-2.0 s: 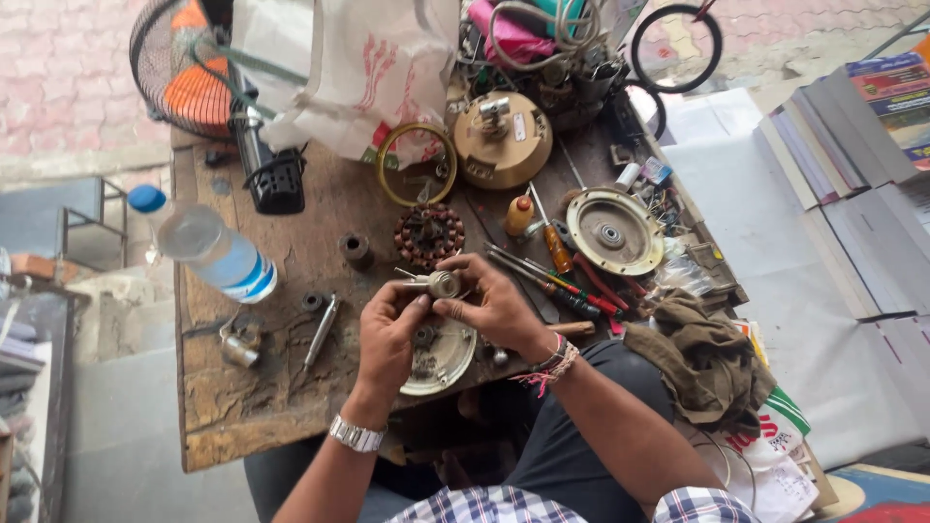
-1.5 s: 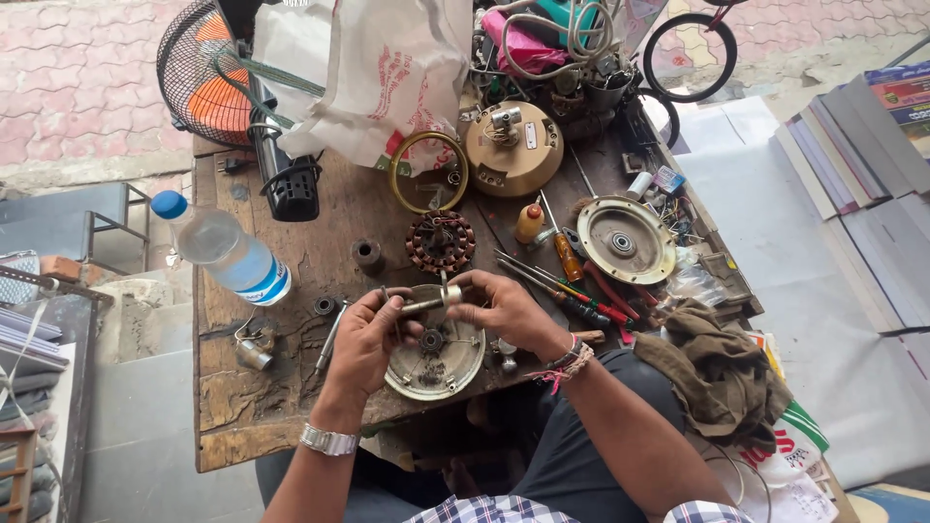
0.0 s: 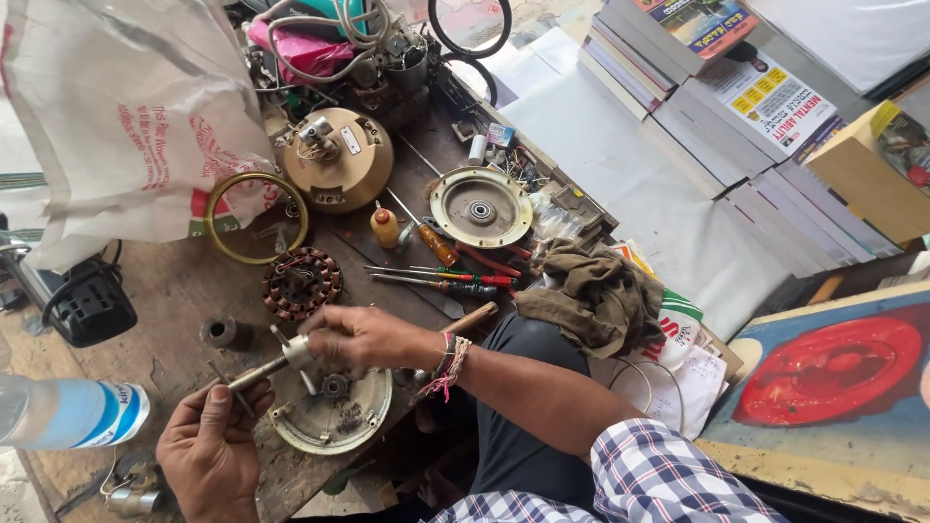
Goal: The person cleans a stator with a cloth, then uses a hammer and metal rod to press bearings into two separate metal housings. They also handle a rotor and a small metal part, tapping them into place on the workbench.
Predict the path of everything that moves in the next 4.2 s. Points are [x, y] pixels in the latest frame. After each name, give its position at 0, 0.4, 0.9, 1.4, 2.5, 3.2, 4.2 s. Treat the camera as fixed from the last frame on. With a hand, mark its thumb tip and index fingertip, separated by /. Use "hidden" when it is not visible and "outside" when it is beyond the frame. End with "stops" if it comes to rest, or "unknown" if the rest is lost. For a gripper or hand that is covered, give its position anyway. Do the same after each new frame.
metal bearing puller with T-handle: [272, 366] [285, 350] [294, 348] [287, 348] [298, 333] [276, 328] [312, 336]
wooden-handled ball-peen hammer: [462, 325] [462, 325] [462, 325] [462, 325] [397, 245] [410, 300] [438, 315]
worn ball bearing: [314, 346] [319, 330] [336, 331] [325, 328] [313, 310] [299, 304] [348, 319]
left hand: [217, 391]/[227, 383] [232, 378]/[243, 368] [237, 368]/[248, 358] [234, 370]/[244, 360] [271, 354]/[283, 350] [247, 353]/[259, 349] [260, 352]/[269, 349]
right hand: [314, 345]/[307, 341] [332, 352]/[328, 325] [332, 316]/[339, 337] [336, 298]/[355, 346] [381, 263]/[371, 246] [416, 319]/[398, 301] [339, 349]/[326, 317]

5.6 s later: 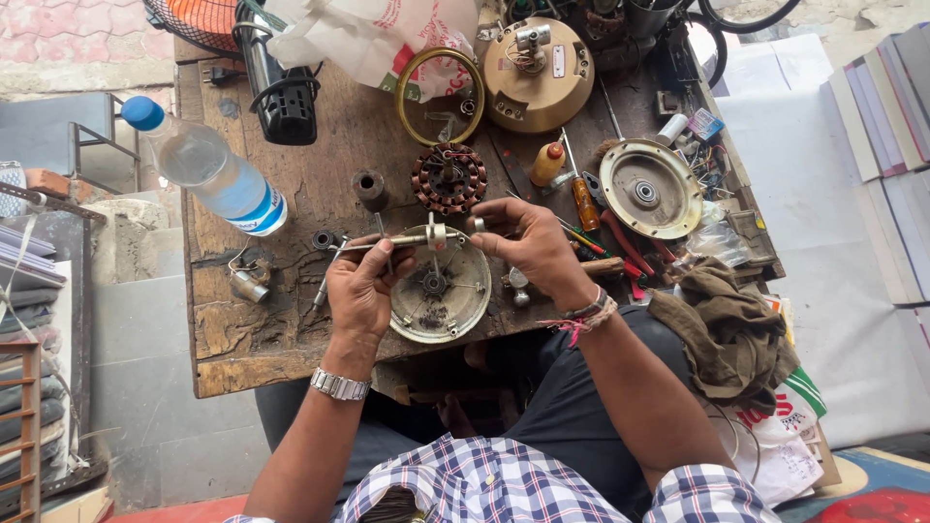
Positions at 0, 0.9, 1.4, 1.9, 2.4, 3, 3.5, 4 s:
metal bearing puller with T-handle: [414, 240] [408, 277] [434, 294] [424, 288] [433, 292] [435, 284] [411, 284] [410, 276]
dirty round metal fan housing: [436, 288] [436, 288] [436, 288] [436, 288] [436, 288] [436, 288] [407, 283] [405, 276]
left hand: [383, 243]/[382, 236] [397, 271]/[392, 266] [437, 295]/[433, 284] [431, 290]/[428, 277] [445, 306]/[434, 280] [431, 270]/[436, 275] [407, 278]/[411, 280] [413, 263]/[412, 266]
right hand: [475, 245]/[473, 217] [506, 255]/[502, 230] [495, 253]/[490, 229] [431, 299]/[422, 287] [445, 279]/[440, 263] [467, 287]/[465, 270] [439, 288]/[431, 273] [442, 308]/[431, 287]

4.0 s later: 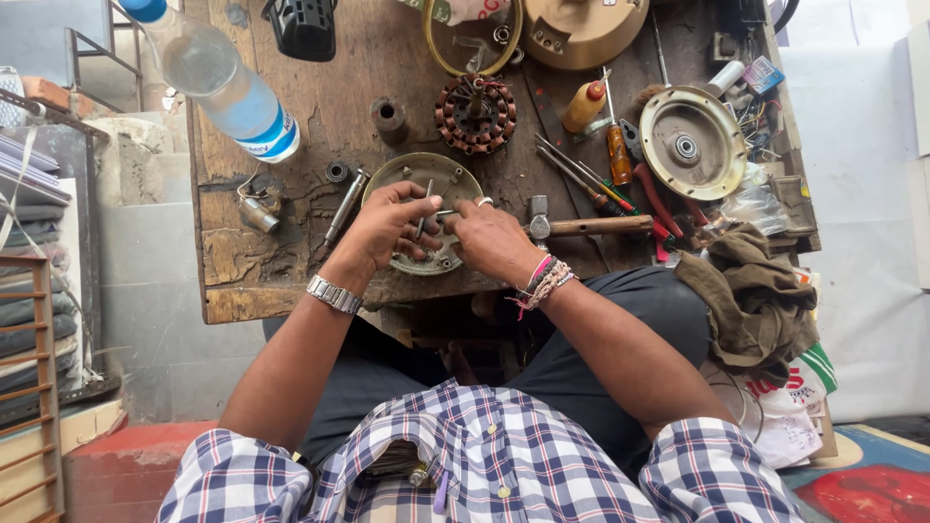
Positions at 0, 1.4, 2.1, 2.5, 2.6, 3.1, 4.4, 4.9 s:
dirty round metal fan housing: [424, 214] [424, 212] [424, 212] [424, 212] [424, 211] [424, 214] [423, 226] [425, 233]
left hand: [435, 199]/[433, 204] [428, 195]/[436, 201] [424, 201]/[432, 204] [426, 199]/[432, 204] [424, 199]/[432, 204] [437, 209]/[418, 207] [426, 227]/[415, 220] [433, 251]/[447, 210]
right hand: [460, 250]/[450, 228] [456, 239]/[462, 226] [448, 254]/[459, 237] [449, 256]/[465, 243] [451, 245]/[452, 222] [457, 279]/[433, 209] [427, 293]/[417, 242] [444, 299]/[418, 253]

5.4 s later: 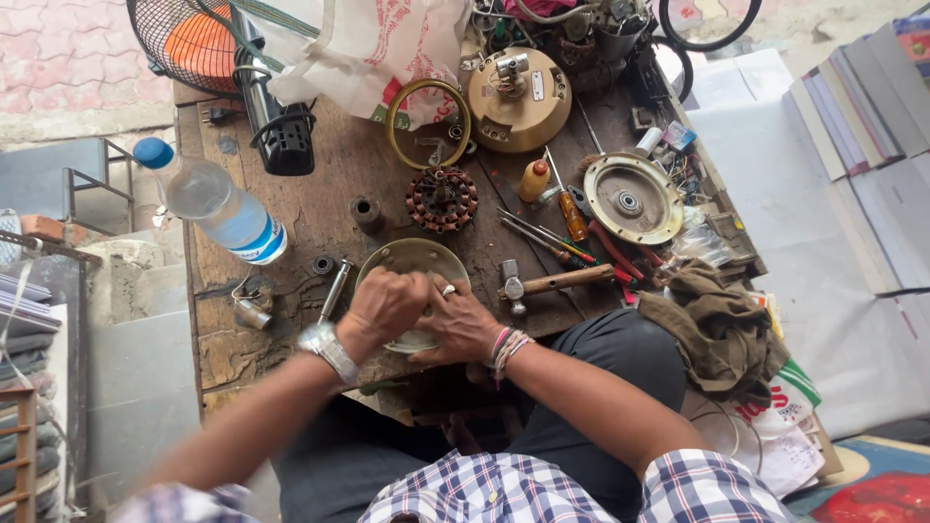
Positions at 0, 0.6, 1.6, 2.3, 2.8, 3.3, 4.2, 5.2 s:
metal bearing puller with T-handle: hidden [422, 296] [425, 286] [418, 295] [428, 292] [437, 288] [430, 287] [530, 206]
left hand: [421, 282]/[410, 292] [411, 309]/[411, 295] [412, 303]/[427, 295] [403, 316]/[430, 275] [433, 268]/[423, 243] [431, 305]/[443, 286] [419, 272]/[412, 268] [393, 296]/[382, 292]
right hand: [414, 361]/[406, 318] [443, 361]/[417, 327] [453, 353]/[413, 318] [444, 359]/[411, 323] [437, 357]/[412, 314] [445, 353]/[422, 314] [439, 356]/[410, 309] [537, 187]/[523, 177]

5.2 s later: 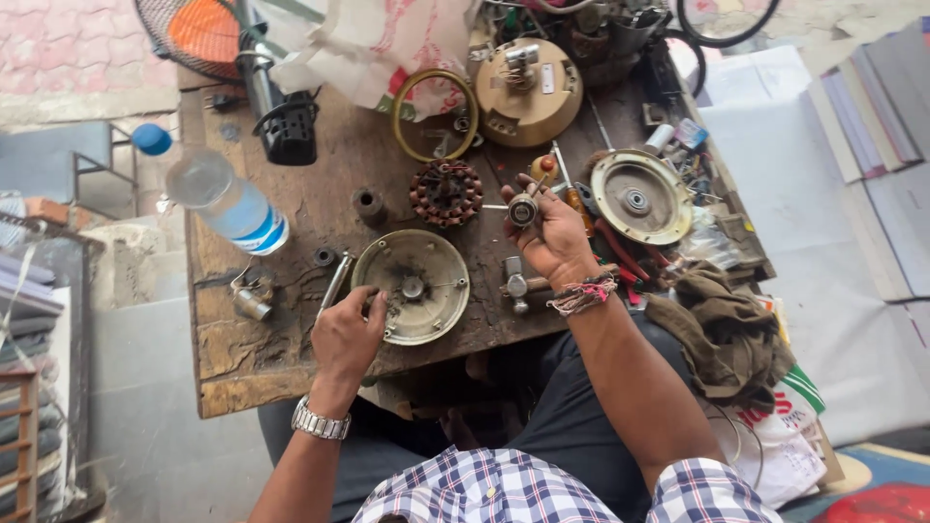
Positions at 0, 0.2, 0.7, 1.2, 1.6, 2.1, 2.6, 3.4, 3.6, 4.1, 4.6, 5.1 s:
metal bearing puller with T-handle: [525, 206] [539, 187] [610, 145] [585, 159] stops
worn ball bearing: [522, 212] [538, 190] [612, 144] hidden hidden hidden hidden hidden hidden hidden hidden hidden
shiny new ball bearing: hidden hidden hidden hidden hidden [467, 249] [463, 261] [467, 239] [497, 224] [477, 232] [520, 213] hidden
small clear plastic wrapper: hidden hidden hidden hidden hidden [465, 235] [466, 245] [506, 183] [495, 198] [463, 213] hidden hidden
left hand: [383, 294]/[373, 289] [393, 294]/[380, 288] [396, 294]/[387, 286] [396, 307]/[386, 303] [406, 321]/[394, 321] [464, 248]/[468, 242] [463, 235]/[466, 247] [458, 202]/[461, 226] [488, 184]/[478, 194] [465, 219]/[480, 220] [413, 134]/[417, 148] [381, 224]/[345, 193]
right hand: [534, 186]/[521, 175] [562, 164]/[544, 163] [626, 112]/[624, 118] [594, 140]/[608, 125] [567, 183]/[561, 174] [478, 236]/[475, 230] [472, 246]/[482, 254] [524, 180]/[513, 189] [507, 192]/[492, 199] [475, 210]/[486, 212] [501, 213]/[513, 213] [463, 279]/[492, 269]

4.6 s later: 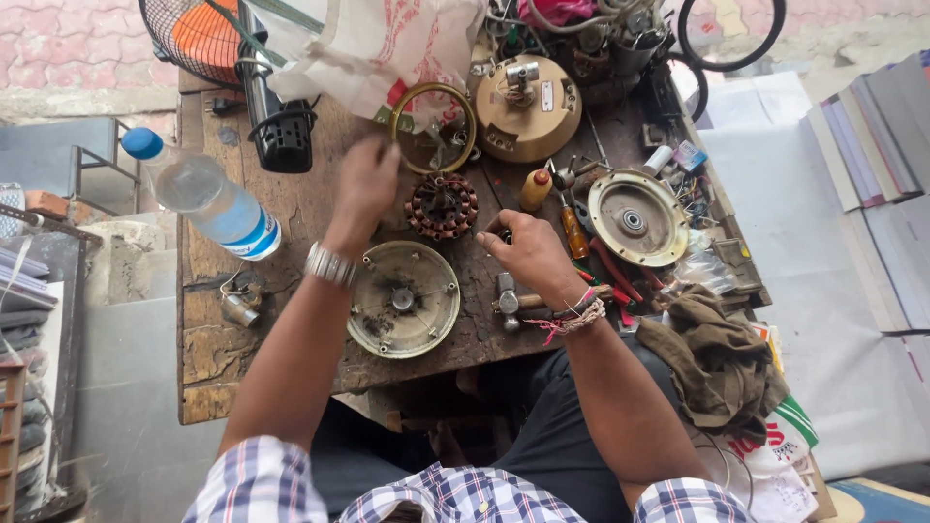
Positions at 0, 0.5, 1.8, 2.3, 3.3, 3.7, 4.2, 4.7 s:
wooden-handled ball-peen hammer: [542, 299] [542, 299] [542, 299] [542, 299] [531, 308] [521, 297] [407, 265] [424, 260]
dirty round metal fan housing: [401, 299] [396, 301] [389, 275] stops
shiny new ball bearing: [501, 235] hidden hidden [392, 275] stops
left hand: [394, 151]/[398, 165] [359, 240]/[323, 207] [343, 286]/[351, 286] [341, 277]/[355, 289] [333, 285]/[342, 280] [340, 276]/[346, 276] [337, 268]/[348, 269] [333, 271]/[341, 263]
right hand: [479, 236]/[492, 235] [441, 300]/[472, 290] [451, 268]/[466, 262] [395, 274]/[395, 265] [529, 298]/[533, 293] [539, 315]/[543, 296] [432, 317]/[429, 262] [439, 312]/[439, 265]

